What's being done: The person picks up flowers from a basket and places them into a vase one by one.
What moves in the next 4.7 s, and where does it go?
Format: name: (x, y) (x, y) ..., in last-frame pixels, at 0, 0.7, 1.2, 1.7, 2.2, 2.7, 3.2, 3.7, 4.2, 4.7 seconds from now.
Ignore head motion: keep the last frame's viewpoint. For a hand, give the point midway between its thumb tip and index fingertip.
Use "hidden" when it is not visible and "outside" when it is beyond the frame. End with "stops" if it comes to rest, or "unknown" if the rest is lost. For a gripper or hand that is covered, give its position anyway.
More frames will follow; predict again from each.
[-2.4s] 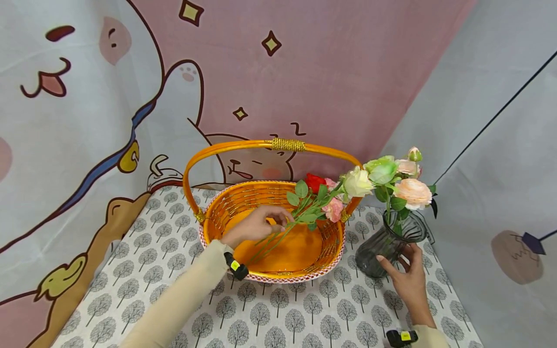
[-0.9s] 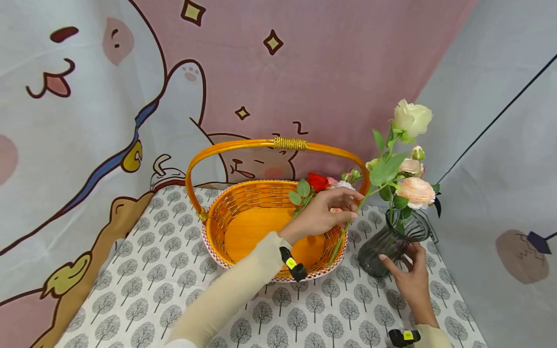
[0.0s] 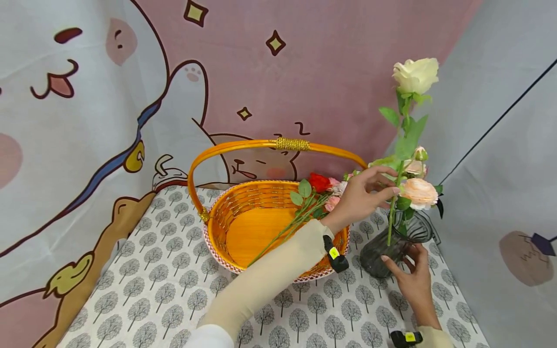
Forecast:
cream white rose: (414, 79) (408, 63) (408, 62) (381, 94) (383, 119) (374, 146) (379, 163) (383, 171) stops
left hand: (406, 183) (415, 171) (415, 170) (414, 183) (414, 202) (408, 215) (403, 217) (398, 219) (388, 225) (374, 233)

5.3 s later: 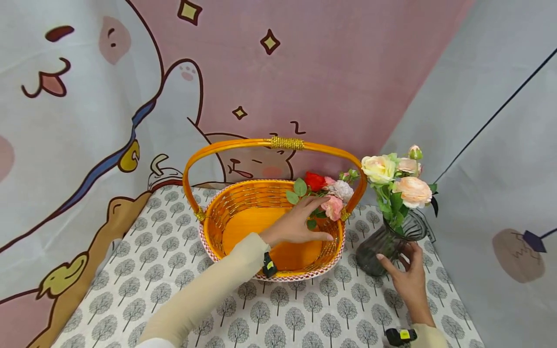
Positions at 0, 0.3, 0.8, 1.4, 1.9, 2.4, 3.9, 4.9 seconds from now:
pale pink peony with white bud: (342, 190) (342, 190) (342, 190) (342, 190) (341, 187) (334, 176) (311, 199) (319, 183)
left hand: (338, 218) (324, 211) (310, 217) (303, 222) (301, 221) (300, 217) (272, 214) (295, 216)

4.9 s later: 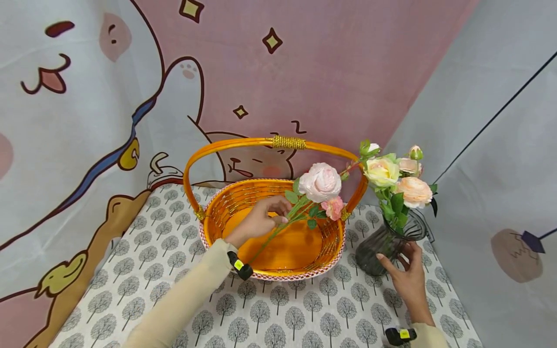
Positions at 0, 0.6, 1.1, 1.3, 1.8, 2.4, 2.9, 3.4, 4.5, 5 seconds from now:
pale pink peony with white bud: (320, 183) (316, 140) (336, 129) (360, 128) (379, 116) (376, 106) (394, 121) (395, 149) (367, 189) (374, 196)
left hand: (296, 216) (317, 204) (356, 203) (373, 202) (398, 194) (404, 173) (401, 183) (405, 197) (398, 222) (387, 221)

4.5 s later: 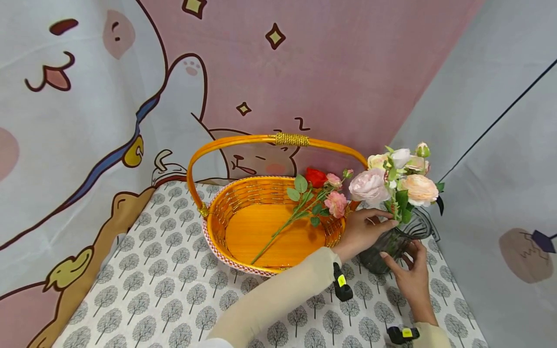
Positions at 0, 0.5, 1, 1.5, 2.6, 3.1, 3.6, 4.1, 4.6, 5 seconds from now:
pale pink peony with white bud: (370, 187) (380, 195) stops
red rose: (315, 177) (315, 177) (315, 177) (315, 177) (314, 176) (313, 175) (314, 171) (315, 160) (312, 158) (321, 165)
left hand: (403, 220) (391, 219) (376, 218) (350, 214) (300, 219) (298, 219) (297, 217) (298, 212) (297, 214) (298, 221)

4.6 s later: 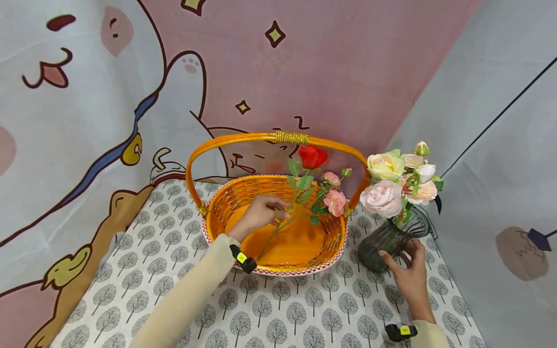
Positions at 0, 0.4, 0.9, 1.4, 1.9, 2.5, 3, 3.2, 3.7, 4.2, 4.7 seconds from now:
red rose: (312, 157) (321, 164) (333, 170) (359, 188) (420, 199) (515, 224) (533, 168) (527, 141) (515, 94) (483, 63) (488, 102)
left hand: (296, 213) (297, 220) (306, 226) (323, 235) (358, 242) (407, 253) (449, 239) (459, 224) (463, 190) (460, 164) (452, 183)

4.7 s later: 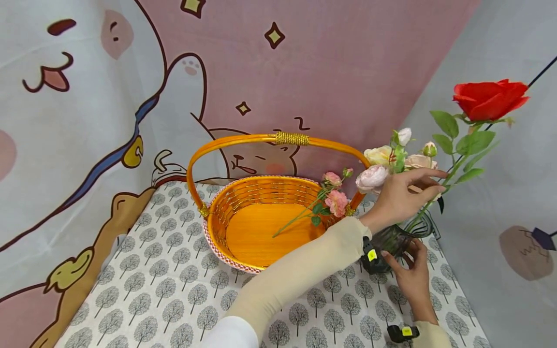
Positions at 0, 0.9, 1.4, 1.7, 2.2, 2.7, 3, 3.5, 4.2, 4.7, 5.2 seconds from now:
red rose: (489, 101) (474, 136) (491, 169) (479, 185) (460, 194) stops
left hand: (454, 182) (444, 204) (439, 221) (439, 224) (441, 226) (433, 227) (424, 231) (389, 223) (334, 196) (317, 202) (314, 211)

